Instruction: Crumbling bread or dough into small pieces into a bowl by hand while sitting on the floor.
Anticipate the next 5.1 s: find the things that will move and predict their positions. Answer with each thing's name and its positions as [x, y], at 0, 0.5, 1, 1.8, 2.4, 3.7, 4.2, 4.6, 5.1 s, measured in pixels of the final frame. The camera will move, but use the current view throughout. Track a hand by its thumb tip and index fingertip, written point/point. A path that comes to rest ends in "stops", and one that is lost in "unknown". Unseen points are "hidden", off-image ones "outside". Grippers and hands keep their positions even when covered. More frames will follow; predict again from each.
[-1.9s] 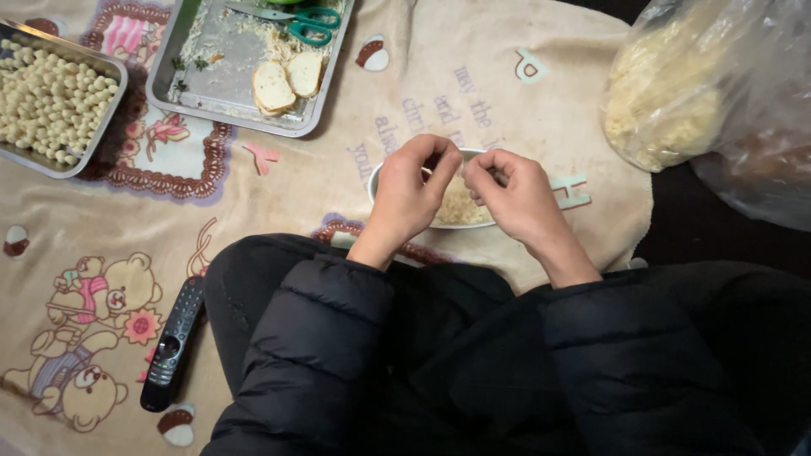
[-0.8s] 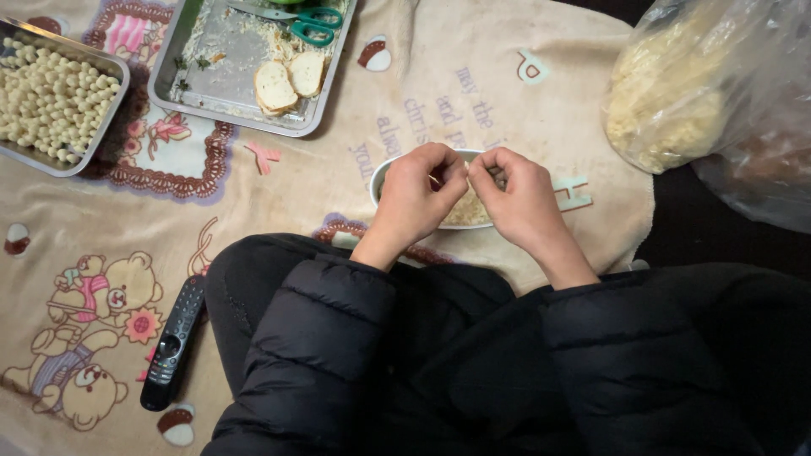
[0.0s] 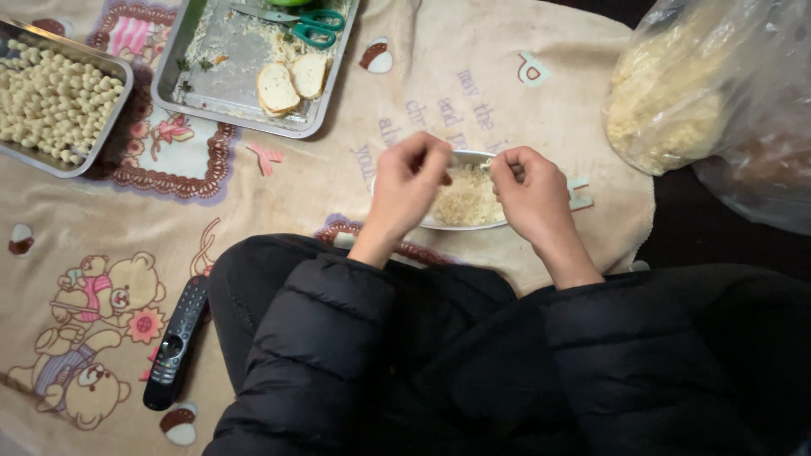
small piece of bread: [489, 166] [481, 174] [481, 171] [503, 182] [498, 182] [488, 171] stops
left hand: [443, 151]/[451, 162] [468, 178]/[465, 178] [471, 177]/[467, 176] [462, 164]/[463, 168] [463, 166]/[460, 166] [461, 163]/[460, 164] [460, 164]/[460, 159] [470, 176]/[465, 159] [457, 159]/[457, 162]
right hand: [496, 167]/[492, 174] [484, 169]/[483, 179] [484, 168]/[481, 178] [518, 142]/[488, 156] [517, 147]/[496, 147] [492, 161]/[488, 160] [488, 165]/[484, 170] [490, 163]/[485, 164] [490, 160]/[486, 162]

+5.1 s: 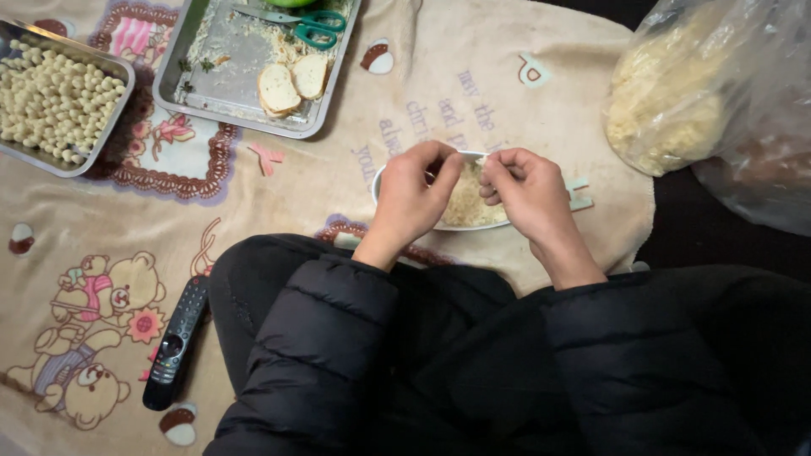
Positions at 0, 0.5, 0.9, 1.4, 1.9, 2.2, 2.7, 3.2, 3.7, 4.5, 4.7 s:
left hand: [456, 164]/[456, 167] [451, 159]/[451, 159] [461, 170]/[461, 171] [461, 166]/[457, 170] [455, 170]/[453, 169] [464, 179]/[457, 177] stops
right hand: [489, 164]/[485, 166] [486, 167]/[480, 172] [473, 166]/[472, 169] [485, 163]/[482, 170] [485, 168]/[481, 174] [480, 168]/[476, 173] [487, 165]/[475, 164] [478, 179]/[475, 163] [477, 171]/[475, 174] [489, 177]/[480, 155] [477, 179]/[475, 153]

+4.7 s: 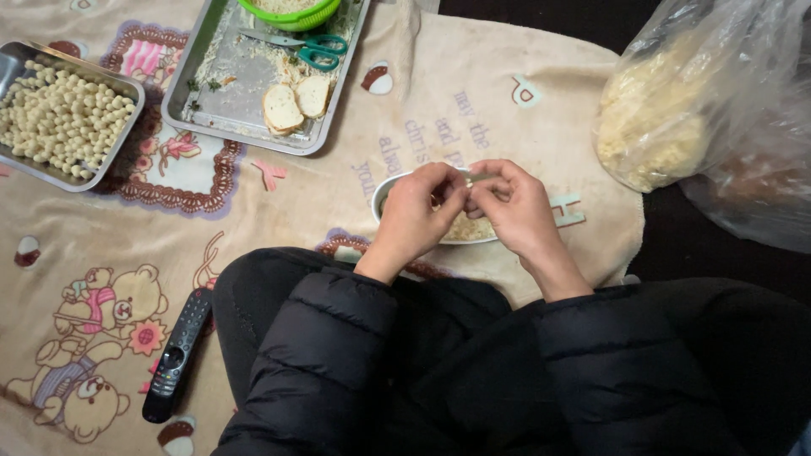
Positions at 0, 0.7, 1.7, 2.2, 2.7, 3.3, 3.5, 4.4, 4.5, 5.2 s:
oval metal bowl of crumbs: [457, 218] [457, 218] [457, 218] [457, 218] [457, 218] [457, 218] [450, 204] [506, 185] [516, 177] [592, 154]
clear plastic bag of pale yellow crumbs: [668, 109] [668, 109] [668, 109] [668, 109] [668, 109] [668, 109] [668, 109] [668, 109] [668, 109] [749, 100]
left hand: [463, 196]/[458, 189] [461, 198]/[458, 192] [453, 190]/[451, 187] [456, 202]/[457, 190] [453, 197]/[453, 195] [426, 193]/[433, 182] [402, 195]/[400, 175] [423, 178]/[425, 179] [437, 185]/[435, 175] [452, 148]/[439, 144]
right hand: [475, 194]/[472, 170] [469, 189]/[467, 186] [477, 187]/[474, 189] [482, 198]/[477, 181] [484, 187]/[485, 194] [495, 200]/[489, 184] [488, 192]/[489, 195] [626, 171]/[638, 155] [678, 174]/[696, 158] [674, 123]/[751, 91]

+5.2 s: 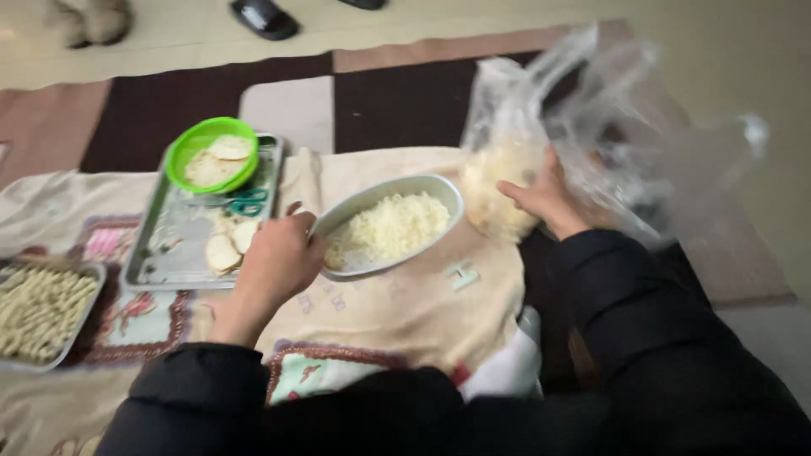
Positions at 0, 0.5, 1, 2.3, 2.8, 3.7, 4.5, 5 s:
oval metal bowl of crumbs: [387, 227] [375, 250] [373, 296] [450, 416] [464, 439] outside stops
clear plastic bag of pale yellow crumbs: [509, 162] [526, 151] [534, 172] [609, 326] [615, 303] stops
left hand: [315, 242]/[310, 241] [305, 282]/[304, 284] [307, 300]/[307, 311] [379, 393]/[384, 377] [395, 400]/[399, 381] [428, 453]/[430, 404] [424, 407]/[430, 391] [423, 407]/[429, 396]
right hand: [500, 183]/[549, 148] [546, 151]/[560, 159] [590, 134]/[581, 151] [728, 308]/[784, 268] [412, 437]/[405, 422] [451, 412]/[459, 401] [437, 411]/[435, 389] [439, 390]/[442, 372]

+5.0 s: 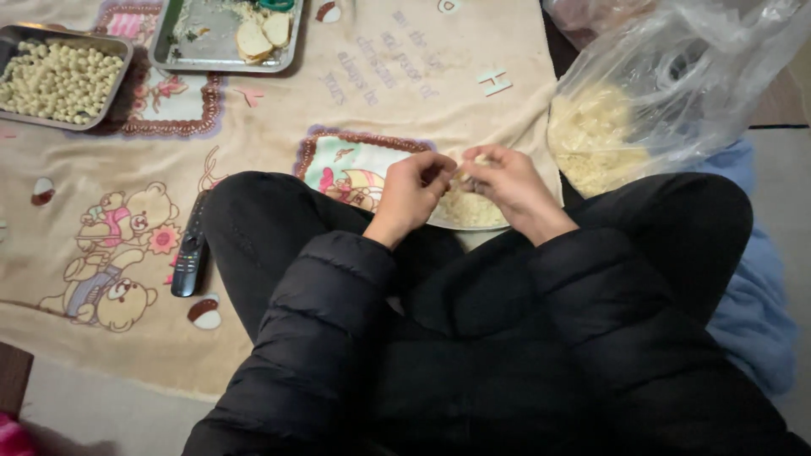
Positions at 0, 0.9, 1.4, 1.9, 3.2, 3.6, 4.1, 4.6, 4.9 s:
oval metal bowl of crumbs: [471, 205] [471, 205] [471, 205] [471, 205] [471, 191] [456, 160] [449, 174] stops
small piece of bread: [464, 175] [489, 169] [476, 172] [484, 183] [487, 159] [482, 119] [505, 84] [458, 131] [456, 134]
left hand: [447, 177]/[453, 167] [441, 176]/[448, 165] [454, 188]/[455, 176] [450, 178]/[453, 167] [423, 179]/[421, 170] [406, 153]/[411, 148] [375, 82]/[379, 75] [442, 140]/[440, 129] [441, 144]/[439, 142]
right hand: [463, 164]/[465, 155] [496, 156]/[491, 147] [464, 180]/[467, 159] [475, 174]/[474, 162] [477, 133]/[473, 142] [483, 98]/[470, 106] [518, 76]/[506, 67] [459, 139]/[454, 122] [449, 142]/[449, 127]

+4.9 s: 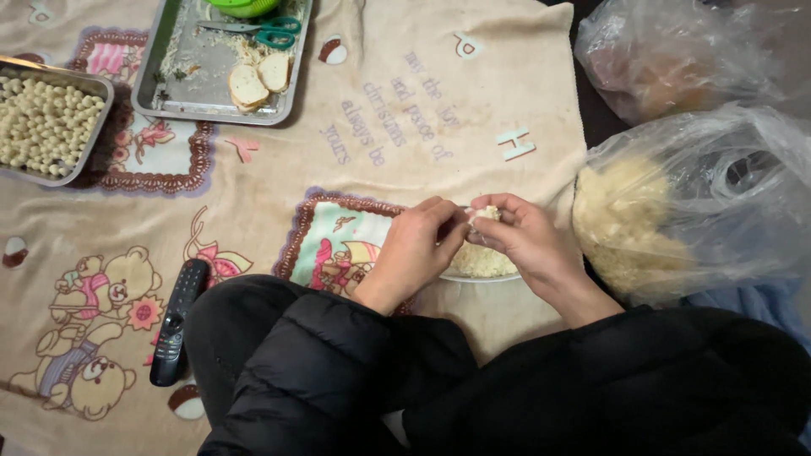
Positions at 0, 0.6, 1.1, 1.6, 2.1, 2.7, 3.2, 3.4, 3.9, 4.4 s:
small piece of bread: [483, 217] [476, 229] [478, 233] [467, 234] [472, 229] [472, 236] [474, 240] [476, 241] [466, 243] [467, 243]
left hand: [466, 231]/[463, 226] [453, 236]/[451, 230] [449, 234]/[448, 227] [453, 240]/[452, 228] [444, 226]/[440, 228] [446, 226]/[446, 224] [446, 229]/[445, 227] [438, 223]/[439, 219] [453, 238]/[449, 233] [449, 236]/[449, 227]
right hand: [474, 224]/[473, 203] [481, 231]/[471, 212] [474, 235]/[472, 222] [468, 236]/[465, 214] [473, 233]/[465, 209] [473, 231]/[465, 217] [467, 222]/[464, 226] [472, 221]/[469, 223] [460, 230]/[461, 236] [462, 227]/[462, 231]

